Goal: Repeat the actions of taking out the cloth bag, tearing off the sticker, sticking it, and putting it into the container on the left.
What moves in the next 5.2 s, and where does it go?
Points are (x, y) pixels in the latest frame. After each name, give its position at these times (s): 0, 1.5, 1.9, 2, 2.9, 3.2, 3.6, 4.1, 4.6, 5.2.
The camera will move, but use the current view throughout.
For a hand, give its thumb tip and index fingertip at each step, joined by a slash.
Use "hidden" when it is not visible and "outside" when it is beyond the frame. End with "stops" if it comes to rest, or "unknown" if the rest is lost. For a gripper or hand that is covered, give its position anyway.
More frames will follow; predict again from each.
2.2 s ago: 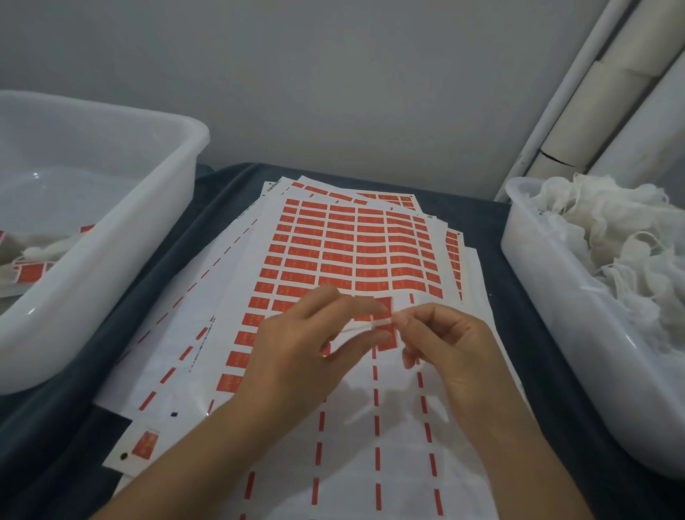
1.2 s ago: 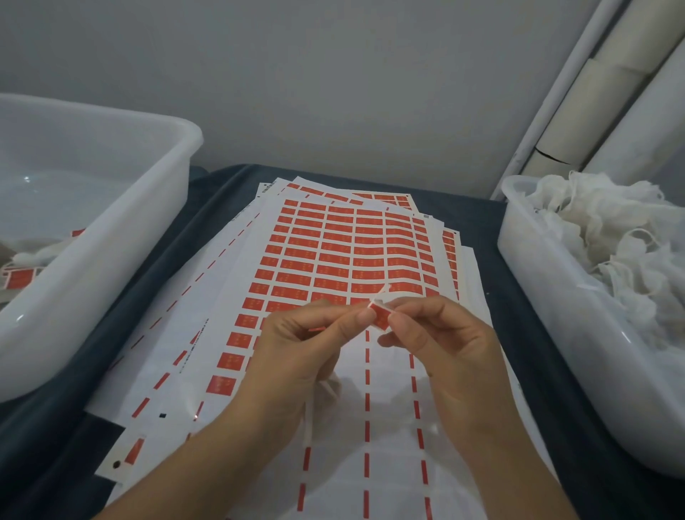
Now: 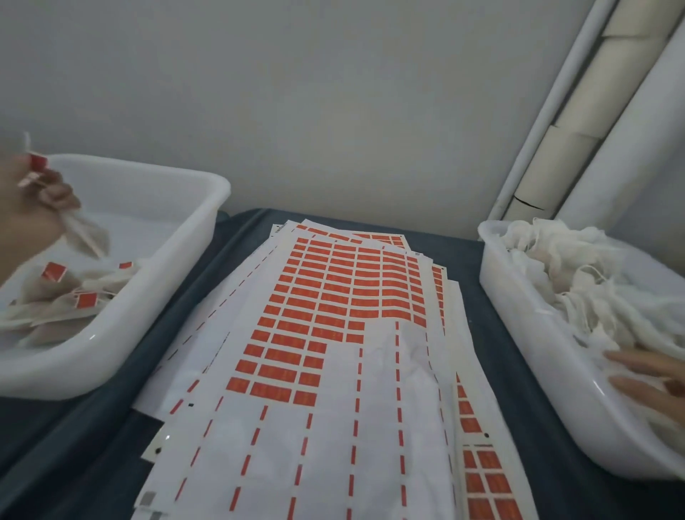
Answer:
white cloth bag: hidden hidden (345, 354) (338, 358) (356, 427) (352, 426) (368, 374) (348, 346) (359, 371) (363, 389)

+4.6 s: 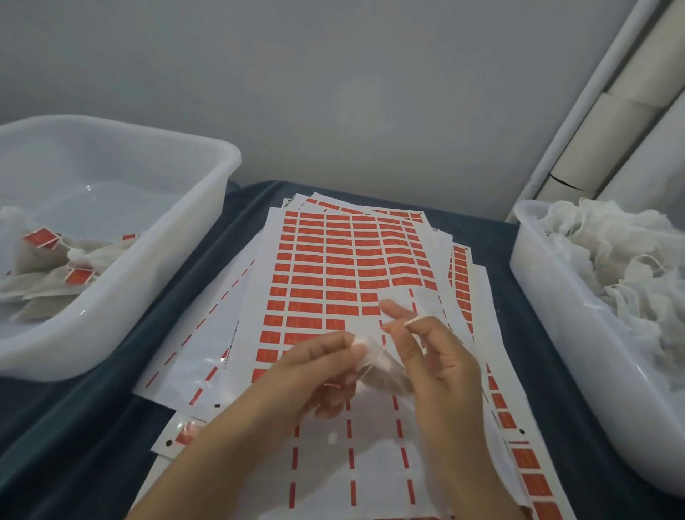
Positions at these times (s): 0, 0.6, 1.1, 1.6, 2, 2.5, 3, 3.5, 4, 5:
white cloth bag: (381, 368) (384, 387) (376, 375) (387, 403) (394, 402) (387, 378) (375, 383) (311, 375) (266, 353) (255, 356)
sheet of red stickers: (352, 324) (352, 324) (352, 324) (352, 324) (352, 324) (352, 324) (352, 324) (354, 324) (365, 317) (346, 326)
left hand: (367, 353)/(375, 377) (379, 377)/(382, 368) (372, 364)/(369, 341) (363, 349)/(351, 322) (372, 343)/(361, 318) (368, 357)/(368, 345) (318, 317)/(323, 319) (324, 325)/(319, 301) (384, 414)/(355, 333) (362, 380)/(355, 344)
right hand: (391, 330)/(376, 318) (378, 347)/(365, 345) (372, 358)/(359, 344) (371, 355)/(349, 347) (381, 352)/(356, 349) (378, 343)/(355, 349) (367, 358)/(349, 330) (442, 332)/(459, 313) (475, 311)/(443, 314) (359, 380)/(374, 348)

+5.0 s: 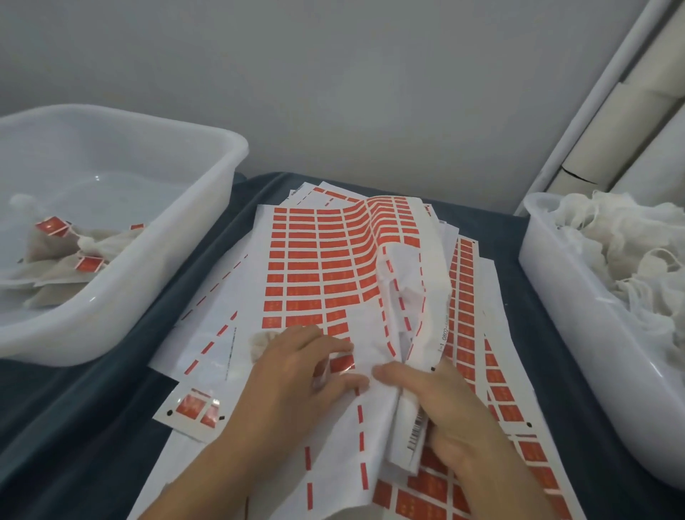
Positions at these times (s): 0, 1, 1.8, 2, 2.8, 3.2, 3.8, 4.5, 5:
white cloth bag: (263, 344) (276, 344) (332, 363) hidden hidden hidden (315, 355) (309, 351) hidden
red sticker tag: (335, 366) hidden (416, 293) (385, 280) (411, 288) (375, 347) (378, 346) (367, 342) (368, 333)
left hand: (369, 369)/(362, 334) (327, 314)/(326, 310) (401, 361)/(371, 286) (384, 366)/(365, 285) (364, 335)/(369, 335) (363, 339)/(373, 345) (372, 344)/(377, 347) (362, 340)/(364, 344) (362, 339)/(365, 342)
right hand: (366, 369)/(381, 338) (389, 341)/(421, 308) (413, 321)/(410, 298) (344, 367)/(373, 291) (395, 318)/(415, 293) (380, 348)/(362, 330) (381, 345)/(371, 335) (379, 336)/(388, 286) (383, 343)/(371, 339)

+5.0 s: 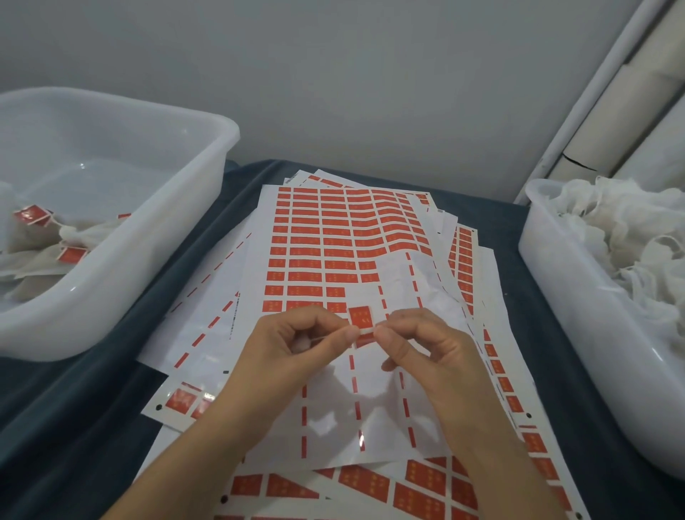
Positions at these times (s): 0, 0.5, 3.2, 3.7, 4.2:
red sticker tag: (363, 326) (368, 328) hidden (34, 214) (34, 214)

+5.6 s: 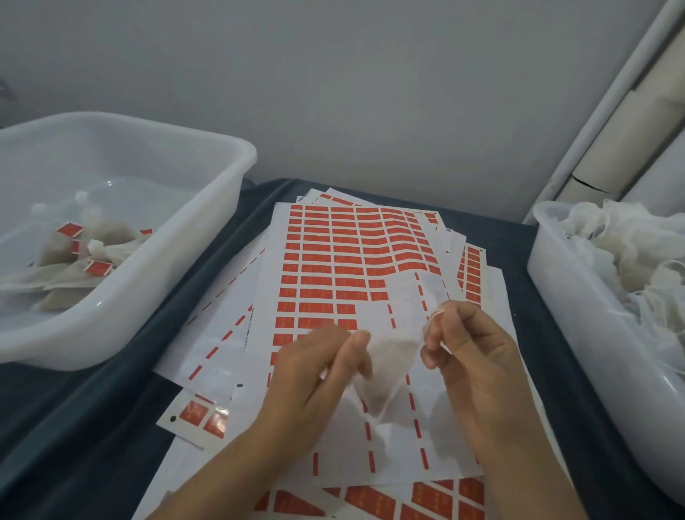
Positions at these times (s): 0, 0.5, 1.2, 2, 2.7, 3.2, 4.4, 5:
white cloth bag: (383, 370) (325, 303) (373, 373) (396, 389) (386, 397) (391, 361) hidden hidden
left hand: (372, 323)/(383, 368) (314, 289)/(348, 290) (393, 359)/(365, 402) (393, 365)/(396, 364) (379, 340)/(360, 319) (381, 317)/(351, 288) (315, 294)/(322, 289) (285, 354)/(259, 319)
right hand: (441, 319)/(424, 326) (372, 362)/(364, 349) (378, 347)/(368, 343) (387, 339)/(376, 336) (380, 355)/(355, 342) (394, 335)/(373, 327) (438, 328)/(470, 303) (305, 409)/(320, 331)

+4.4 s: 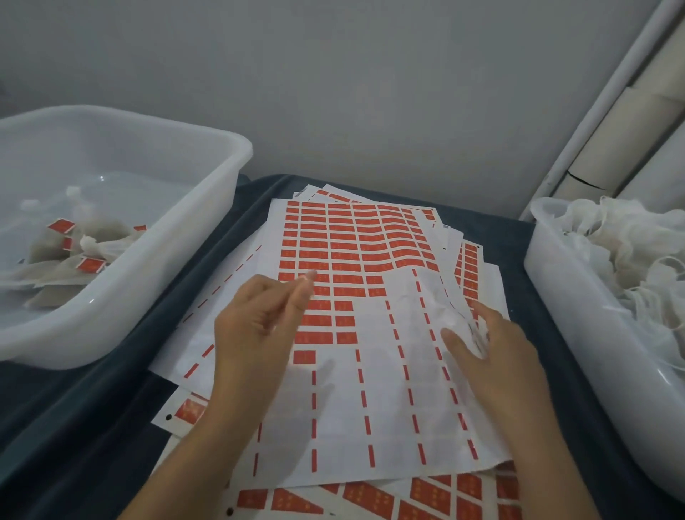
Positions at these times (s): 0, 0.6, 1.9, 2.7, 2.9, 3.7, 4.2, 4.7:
red sticker tag: hidden (291, 358) (362, 344) (364, 352) (366, 352) (398, 318) (429, 268) (436, 274)
sheet of red stickers: (359, 310) (359, 311) (416, 320) (410, 328) (409, 329) (392, 323) stops
left hand: (312, 291)/(320, 286) (282, 352)/(255, 316) (351, 354)/(349, 347) (350, 365)/(355, 346) (352, 364)/(354, 347) (226, 298)/(244, 311) (395, 310)/(397, 272) (384, 321)/(387, 330)
right hand: (436, 325)/(467, 300) (303, 407)/(317, 328) (354, 352)/(350, 327) (365, 350)/(351, 344) (365, 349)/(352, 343) (408, 323)/(410, 300) (385, 322)/(415, 272) (406, 315)/(435, 279)

